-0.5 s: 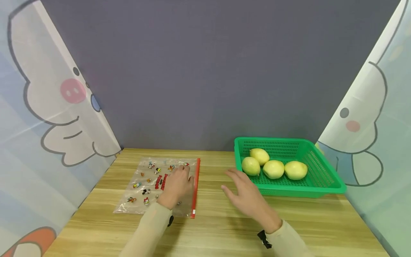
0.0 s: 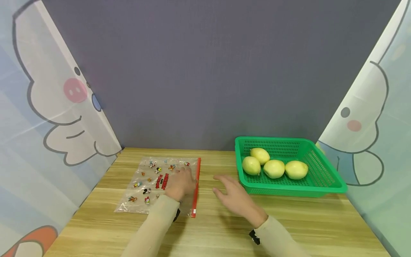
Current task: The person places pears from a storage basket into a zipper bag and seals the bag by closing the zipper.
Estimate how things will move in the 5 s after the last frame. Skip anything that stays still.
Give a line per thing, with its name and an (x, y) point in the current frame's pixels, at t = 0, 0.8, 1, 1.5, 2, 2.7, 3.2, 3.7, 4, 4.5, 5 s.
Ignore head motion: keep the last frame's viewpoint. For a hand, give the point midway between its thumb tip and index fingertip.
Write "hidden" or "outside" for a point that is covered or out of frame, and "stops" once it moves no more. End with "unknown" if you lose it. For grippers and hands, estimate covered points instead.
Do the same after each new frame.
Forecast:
clear zipper bag with red seal and cartoon prints: (161, 184) (162, 184) (162, 184) (165, 183) (172, 184) (178, 184) (191, 181) (191, 179) (191, 177) (197, 178) (197, 179)
left hand: (191, 178) (193, 191) (194, 192) (193, 187) (196, 186) (206, 179) (196, 166) (182, 159) (174, 160) (177, 165) (175, 165)
right hand: (212, 186) (210, 192) (210, 192) (207, 190) (208, 187) (208, 187) (212, 186) (218, 183) (224, 179) (232, 171) (233, 170)

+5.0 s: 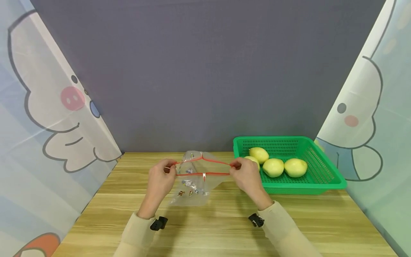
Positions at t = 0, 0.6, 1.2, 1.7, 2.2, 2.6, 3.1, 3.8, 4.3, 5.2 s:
yellow pear: (274, 168) (274, 168) (274, 168) (274, 168) (274, 168) hidden hidden (268, 165) (268, 170) (266, 172)
left hand: (173, 167) (180, 165) (186, 163) (188, 163) stops
right hand: (231, 170) (230, 167) (231, 167) (235, 165) (244, 162) (251, 159) (260, 160) (267, 168) (268, 173) (266, 177)

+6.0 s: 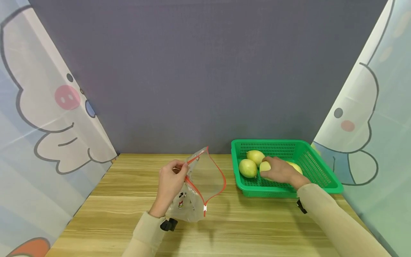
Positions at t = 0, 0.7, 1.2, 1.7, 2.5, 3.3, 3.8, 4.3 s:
yellow pear: (266, 168) (266, 163) (264, 160) (256, 160) (235, 162) (223, 172) (221, 173) (220, 174)
right hand: (265, 170) (263, 163) (261, 160) (252, 158) (231, 160) (217, 172) (214, 174) (212, 175)

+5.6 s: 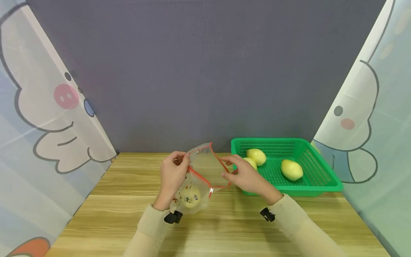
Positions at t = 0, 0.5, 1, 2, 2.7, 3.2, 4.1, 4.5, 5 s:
yellow pear: (250, 163) (250, 163) (250, 163) (243, 165) (246, 169) (247, 178) (250, 170) (251, 167) (249, 165)
right hand: (220, 169) (231, 161) (237, 159) (244, 166) (247, 170) (248, 181) (249, 172) (246, 169) (245, 166)

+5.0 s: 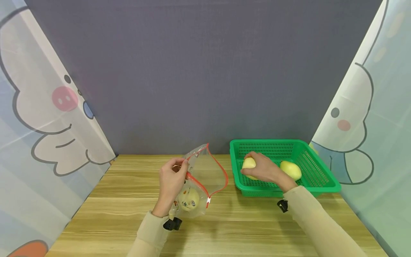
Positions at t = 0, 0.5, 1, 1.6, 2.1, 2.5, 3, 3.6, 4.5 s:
yellow pear: (189, 199) (189, 200) (189, 200) (188, 200) (188, 200) (189, 200) (187, 201) (182, 204) (181, 205)
yellow pear: (249, 165) (245, 164) (239, 164) (227, 165) (219, 167) (215, 169) (203, 186) (202, 196) (202, 197)
right hand: (244, 167) (239, 165) (233, 164) (221, 165) (212, 168) (207, 169) (206, 169) (214, 167) (237, 158)

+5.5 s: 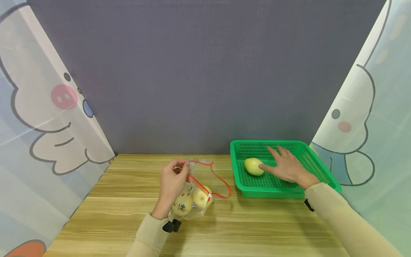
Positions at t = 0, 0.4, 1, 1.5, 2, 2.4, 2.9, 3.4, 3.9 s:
yellow pear: (294, 171) (294, 171) (294, 171) (285, 169) (280, 176) (279, 174) (278, 170) (274, 165) (269, 163)
right hand: (266, 158) (275, 161) (282, 166) (284, 172) (279, 180) (279, 179) (277, 176) (272, 171) (266, 168)

